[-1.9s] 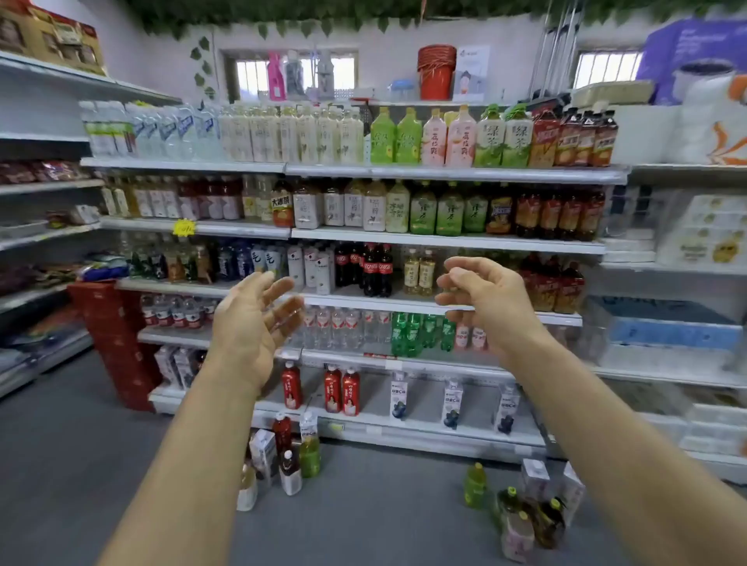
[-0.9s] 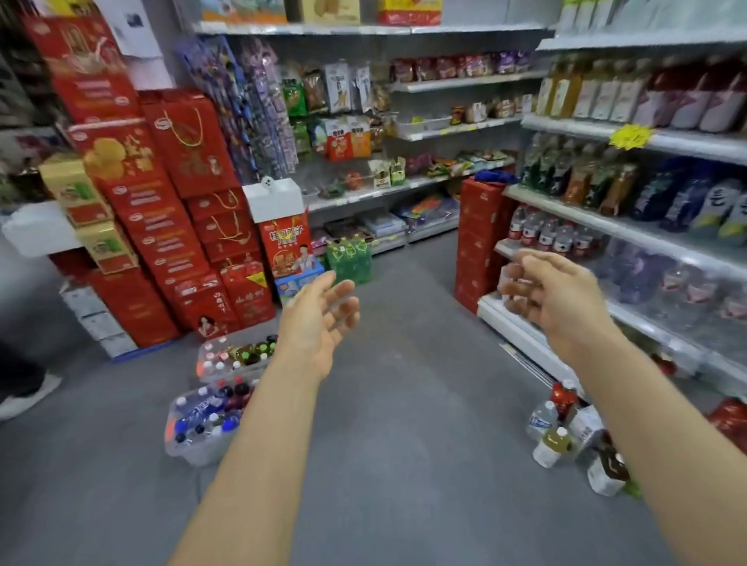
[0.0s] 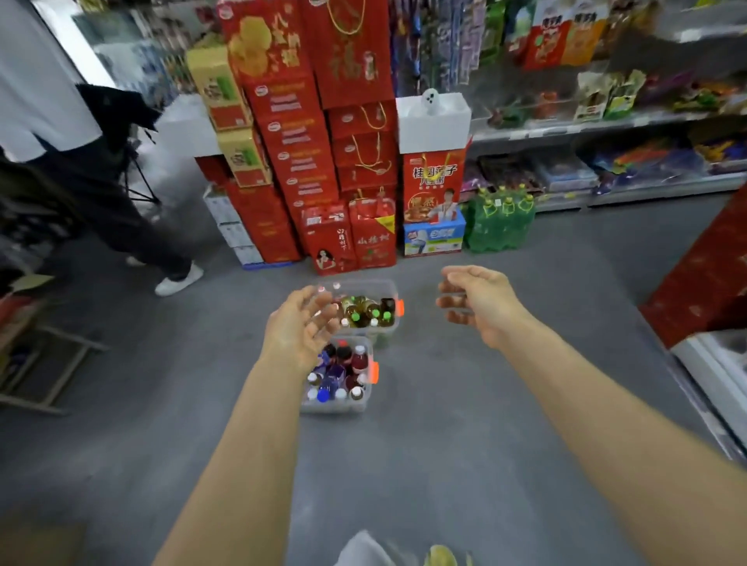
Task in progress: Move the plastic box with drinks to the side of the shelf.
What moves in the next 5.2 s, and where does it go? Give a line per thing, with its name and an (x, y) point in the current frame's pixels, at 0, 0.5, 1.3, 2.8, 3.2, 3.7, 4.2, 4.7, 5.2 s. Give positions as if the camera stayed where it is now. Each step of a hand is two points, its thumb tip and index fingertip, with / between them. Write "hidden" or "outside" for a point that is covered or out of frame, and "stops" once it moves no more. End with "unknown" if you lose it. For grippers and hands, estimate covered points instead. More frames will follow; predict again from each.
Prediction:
clear plastic box with blue and red drinks: (336, 376) (336, 376) (336, 376) (321, 371) (332, 371) (346, 374) (419, 380) (548, 449) outside
left hand: (314, 293)/(322, 293) (265, 283)/(272, 284) (280, 317)/(283, 319) (298, 405)/(312, 407) (295, 400)/(306, 397) (302, 385)/(312, 390) (374, 363)/(379, 368) (513, 395)/(509, 400) (668, 534)/(659, 536)
right hand: (451, 276)/(443, 274) (349, 267)/(346, 269) (311, 290)/(311, 296) (329, 335)/(331, 340) (337, 336)/(343, 341) (370, 340)/(376, 348) (468, 381)/(468, 384) (612, 484)/(605, 501) outside

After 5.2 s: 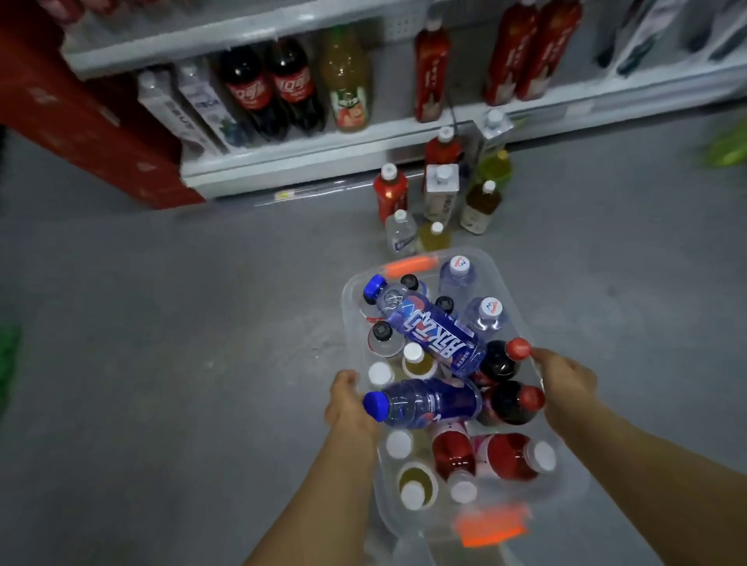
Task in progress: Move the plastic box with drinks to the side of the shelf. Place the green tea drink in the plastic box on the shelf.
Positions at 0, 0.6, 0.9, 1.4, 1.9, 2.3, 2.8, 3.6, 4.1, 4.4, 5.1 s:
clear plastic box with blue and red drinks: (453, 391) (555, 310) (559, 270) (542, 255) (540, 253) (543, 242) stops
left hand: (362, 373)/(366, 377) (516, 241)/(510, 242) (541, 195)/(546, 192) (522, 196)/(523, 195) (542, 197)/(532, 203) (601, 196)/(588, 212) outside unknown
right hand: (530, 347)/(534, 356) (651, 307)/(648, 315) (639, 289)/(632, 288) (595, 277)/(595, 278) (608, 268)/(603, 270) (659, 250)/(653, 253) outside unknown

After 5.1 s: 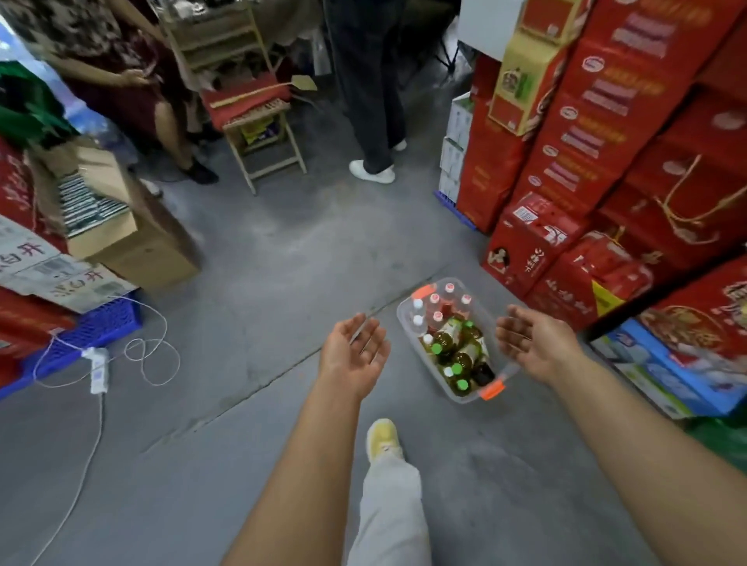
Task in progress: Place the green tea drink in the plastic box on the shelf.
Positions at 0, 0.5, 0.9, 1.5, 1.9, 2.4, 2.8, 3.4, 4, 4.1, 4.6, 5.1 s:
clear plastic box with tea drinks: (455, 340) (455, 340) (455, 340) (454, 338) (454, 341) (460, 348) (436, 357) (311, 414) (156, 501) (131, 511) outside outside
left hand: (361, 322)/(371, 317) (410, 272)/(416, 270) (418, 292)/(421, 293) (427, 346)/(429, 352) (412, 345)/(422, 351) (412, 358)/(425, 362) (382, 383)/(397, 382) (248, 499)/(256, 493) outside outside outside outside
right hand: (514, 313)/(508, 313) (498, 256)/(495, 256) (479, 271)/(478, 272) (486, 313)/(487, 310) (484, 317)/(485, 319) (484, 315)/(486, 317) (452, 312)/(454, 314) (291, 348)/(308, 347) (96, 444)/(124, 430) (62, 460)/(95, 441) outside outside

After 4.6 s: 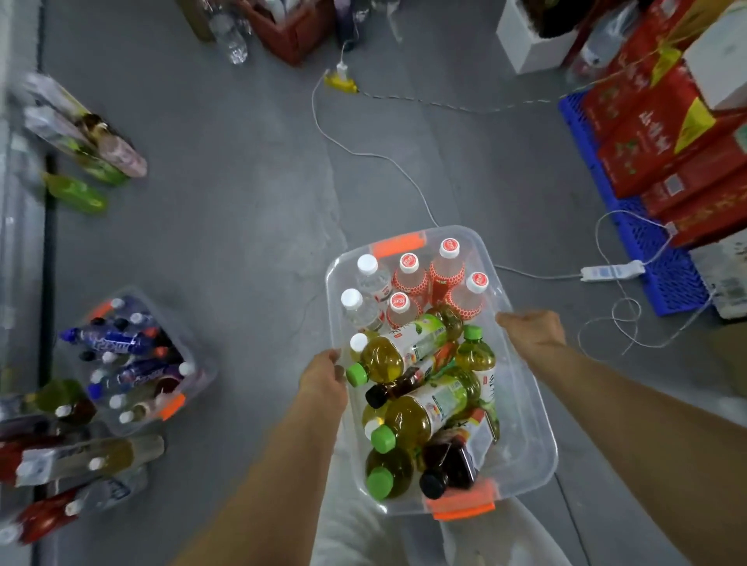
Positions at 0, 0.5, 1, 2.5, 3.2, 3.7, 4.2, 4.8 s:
clear plastic box with tea drinks: (435, 370) (252, 211) (141, 104) (155, 81) (163, 93) stops
left hand: (343, 352)/(345, 354) (170, 219)/(171, 215) (66, 122)/(68, 116) (120, 74)/(118, 70) (131, 74)/(139, 97) (115, 66)/(121, 75) (116, 66)/(121, 68) (105, 73)/(110, 73)
right hand: (501, 319)/(508, 334) (292, 154)/(309, 169) (175, 49)/(187, 68) (188, 78)/(191, 81) (184, 89)/(185, 91) (160, 63)/(161, 66) (142, 63)/(138, 64) (135, 69)/(140, 71)

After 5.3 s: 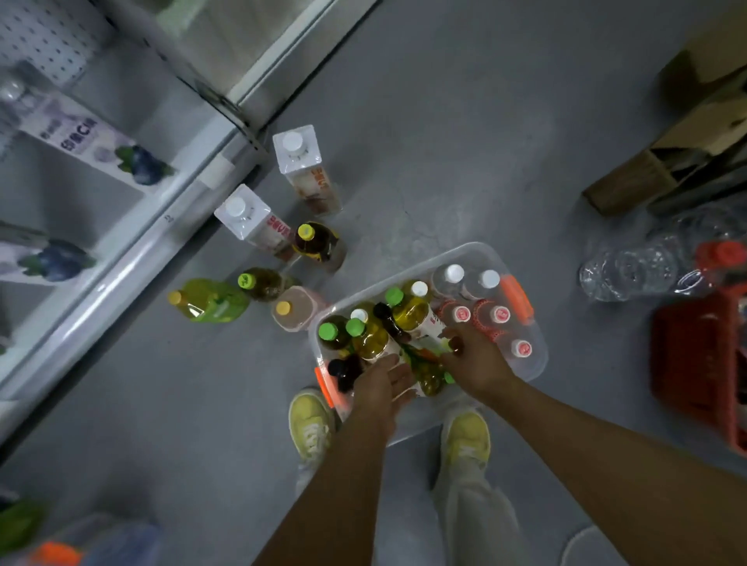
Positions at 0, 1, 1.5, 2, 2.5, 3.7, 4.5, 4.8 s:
green tea bottle with green cap: (373, 343) (377, 345) (378, 343) (394, 382) (383, 424) hidden hidden hidden
green tea bottle with green cap: (418, 317) (418, 316) (414, 314) (439, 342) (431, 366) hidden hidden hidden
left hand: (398, 359)/(405, 361) (413, 354)/(378, 354) (410, 344)/(384, 349) (425, 393)/(406, 375) (409, 462)/(381, 416) unknown
right hand: (441, 356)/(444, 326) (426, 348)/(425, 313) (418, 353)/(422, 316) (431, 372)/(438, 328) (412, 433)/(412, 375) unknown

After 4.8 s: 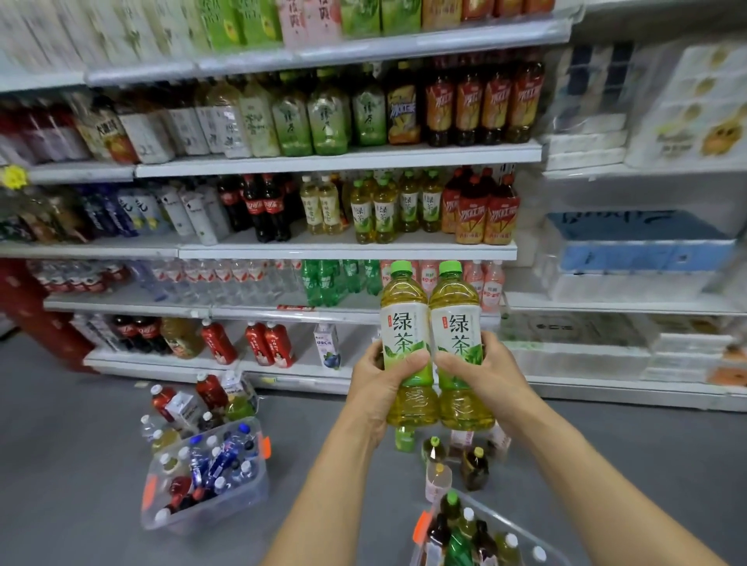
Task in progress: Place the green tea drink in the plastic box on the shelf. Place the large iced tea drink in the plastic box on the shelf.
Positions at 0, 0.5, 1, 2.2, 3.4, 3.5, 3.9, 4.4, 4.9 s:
green tea bottle with green cap: (407, 343) (443, 304) (418, 250) (408, 202) (408, 209) stops
green tea bottle with green cap: (459, 343) (486, 306) (449, 252) (427, 199) (430, 207) stops
left hand: (432, 362)/(410, 344) (462, 317)/(434, 308) (430, 268)/(418, 262) (418, 212)/(407, 213) (417, 234)/(401, 229) (416, 234)/(399, 228) (416, 235)/(399, 228) (410, 244)/(402, 244) (407, 242)/(413, 244)
right hand: (431, 356)/(454, 333) (468, 317)/(479, 305) (438, 268)/(449, 258) (424, 211)/(438, 211) (423, 238)/(435, 231) (423, 237)/(435, 231) (422, 236)/(434, 229) (428, 246)/(439, 238) (451, 246)/(458, 238)

